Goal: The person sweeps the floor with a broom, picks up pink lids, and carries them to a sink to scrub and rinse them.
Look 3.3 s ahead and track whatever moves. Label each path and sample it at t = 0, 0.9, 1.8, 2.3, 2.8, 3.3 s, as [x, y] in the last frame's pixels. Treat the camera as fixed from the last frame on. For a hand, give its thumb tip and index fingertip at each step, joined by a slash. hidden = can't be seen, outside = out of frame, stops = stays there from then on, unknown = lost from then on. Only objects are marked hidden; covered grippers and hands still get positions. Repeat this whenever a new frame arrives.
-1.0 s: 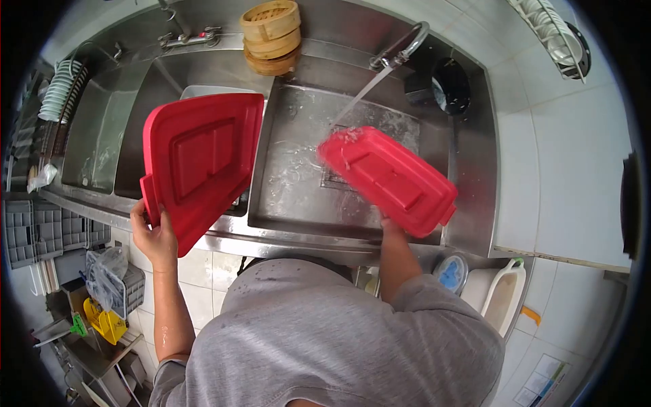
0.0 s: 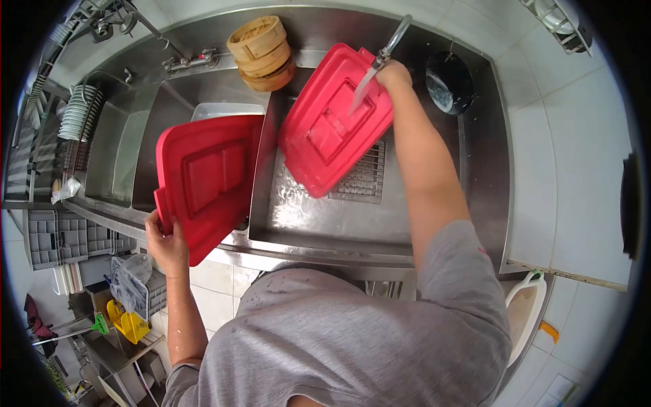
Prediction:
pink plastic lid: [211, 180] [207, 177] [209, 176] [191, 200] [115, 250] [139, 322]
pink plastic lid: [336, 119] [321, 162] [319, 161] [313, 151] [341, 186] [335, 274]
left hand: [171, 213]/[161, 207] [172, 214]/[161, 208] [175, 223]/[164, 218] [153, 245]/[140, 242] [106, 293]/[97, 294] [128, 325]/[122, 320]
right hand: [375, 69]/[380, 71] [340, 90]/[347, 91] [345, 132]/[347, 126] [307, 189]/[301, 174] [416, 230]/[426, 187] [409, 291]/[420, 270]

